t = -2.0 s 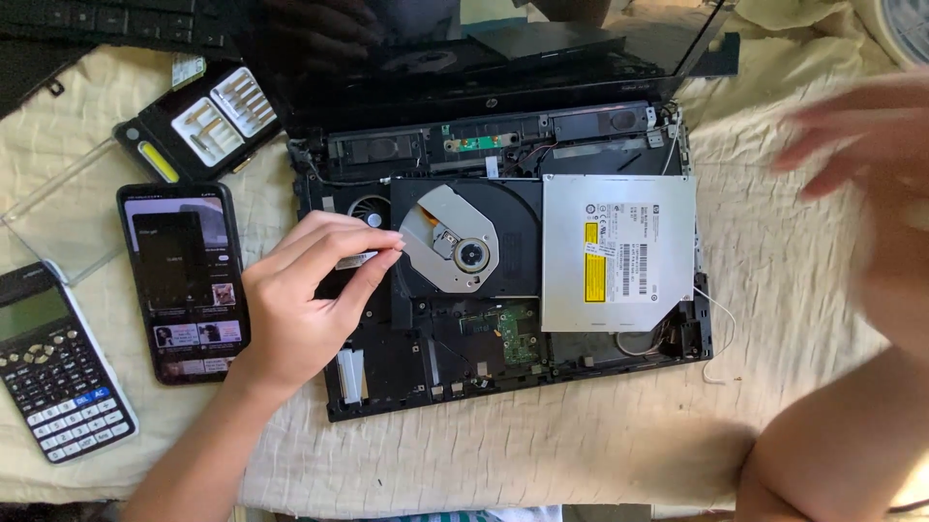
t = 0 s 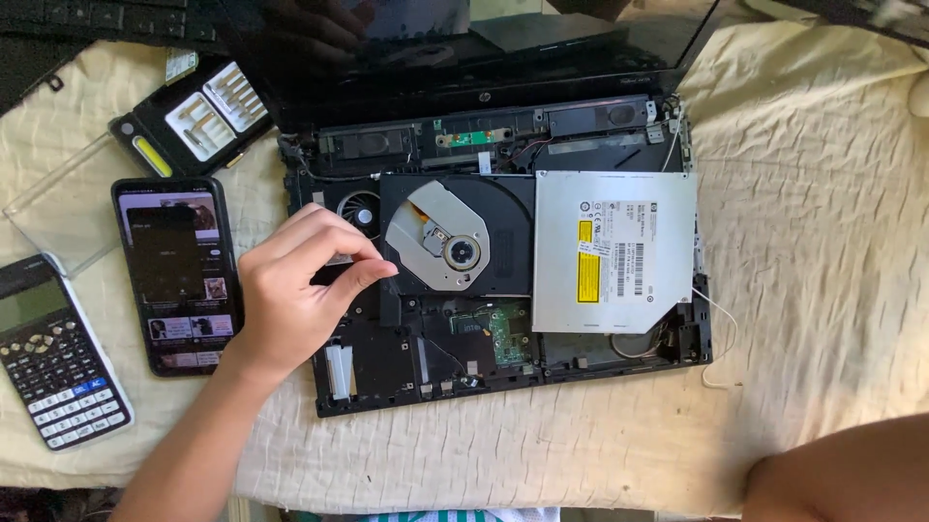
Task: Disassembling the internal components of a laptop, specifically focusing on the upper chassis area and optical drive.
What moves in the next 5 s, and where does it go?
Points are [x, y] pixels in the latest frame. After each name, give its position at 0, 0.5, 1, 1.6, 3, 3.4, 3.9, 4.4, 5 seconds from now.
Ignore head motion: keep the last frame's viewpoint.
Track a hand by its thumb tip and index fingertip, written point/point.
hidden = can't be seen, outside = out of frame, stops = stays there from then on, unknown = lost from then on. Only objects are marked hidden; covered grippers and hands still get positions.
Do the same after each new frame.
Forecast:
long black plastic cover strip: hidden hidden [567, 296] [498, 259] [532, 247] stops
white precision screwdriver: hidden hidden hidden [787, 178] hidden [787, 151] [713, 174] [688, 156] [689, 178]
left hand: [396, 265]/[372, 265] [393, 264]/[373, 263] [302, 230]/[317, 241] [272, 218]/[292, 237] [397, 281]/[379, 269] [579, 248]/[575, 205] [585, 192]/[581, 151] [556, 157]/[544, 110] [598, 201]/[556, 163]

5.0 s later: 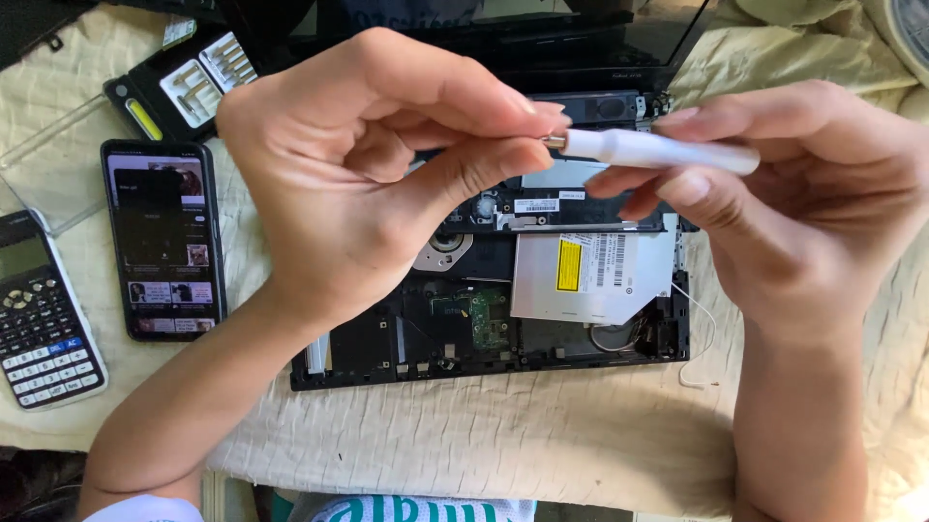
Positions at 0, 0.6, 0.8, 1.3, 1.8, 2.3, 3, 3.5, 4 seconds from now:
long black plastic cover strip: [493, 207] [493, 207] [493, 207] [473, 196] [465, 194] [456, 189] [476, 189] [470, 189] [462, 189]
white precision screwdriver: [653, 151] [758, 139] [604, 180] [547, 173] [539, 175] [539, 182] stops
left hand: [552, 153]/[511, 112] [522, 205]/[507, 120] [500, 189]/[497, 164] [510, 195]/[500, 173] [510, 197]/[497, 174] [509, 197]/[519, 178] [528, 196]/[547, 193] [531, 191]/[535, 190] [531, 191]/[530, 194]
right hand: [671, 176]/[679, 129] [785, 149]/[778, 110] [602, 162]/[610, 154] [526, 164]/[547, 184] [516, 169]/[538, 184] [494, 185]/[538, 177] [537, 173]/[558, 168] [538, 198]/[541, 163] [516, 198]/[562, 167]

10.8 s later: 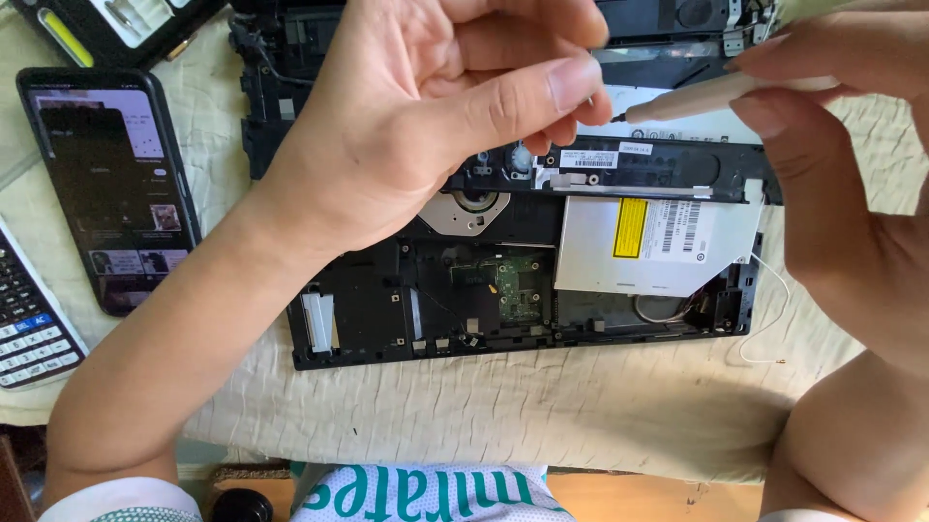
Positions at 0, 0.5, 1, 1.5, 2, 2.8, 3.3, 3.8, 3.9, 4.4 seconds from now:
long black plastic cover strip: [515, 164] [515, 164] [515, 164] [515, 164] [515, 164] [515, 164] [515, 164] [515, 164] [515, 164] [396, 157]
white precision screwdriver: hidden hidden [652, 119] [721, 133] [699, 150] [716, 150] [760, 156] [701, 184] [685, 178] [649, 168]
left hand: [578, 87]/[578, 51] [508, 21]/[512, 74] [544, 74]/[561, 65] [573, 158]/[580, 125] [588, 168]/[585, 171] [601, 176]/[577, 168] [603, 138]/[586, 140] [614, 203]/[623, 133] [612, 205]/[624, 157] [606, 189]/[615, 163]

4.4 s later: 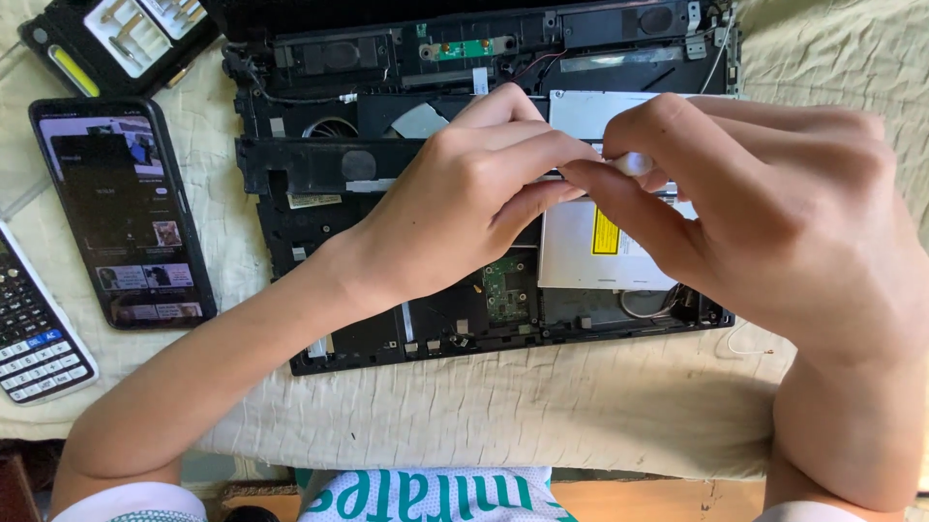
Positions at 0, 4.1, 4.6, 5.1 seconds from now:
long black plastic cover strip: [385, 164] [375, 169] [372, 165] [504, 163]
white precision screwdriver: [624, 165] hidden hidden [724, 84]
left hand: [585, 188]/[593, 163] [581, 175]/[578, 165] [575, 164]/[577, 166] [570, 129]/[569, 128]

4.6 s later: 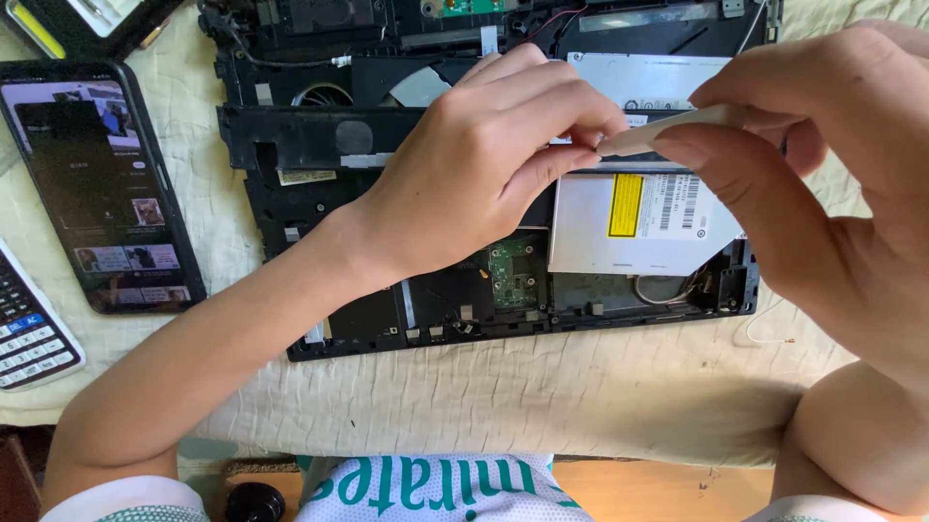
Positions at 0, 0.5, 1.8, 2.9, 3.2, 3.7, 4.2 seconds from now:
long black plastic cover strip: [374, 141] [518, 139] stops
white precision screwdriver: hidden [756, 53] [738, 100] [754, 147] [744, 101] [729, 70] [727, 86]
left hand: [600, 140]/[603, 142] [604, 98]/[604, 97] [391, 95]/[392, 99] [398, 79]/[404, 85] [385, 64]/[391, 72] [490, 26]/[502, 44] [566, 46]/[578, 75]

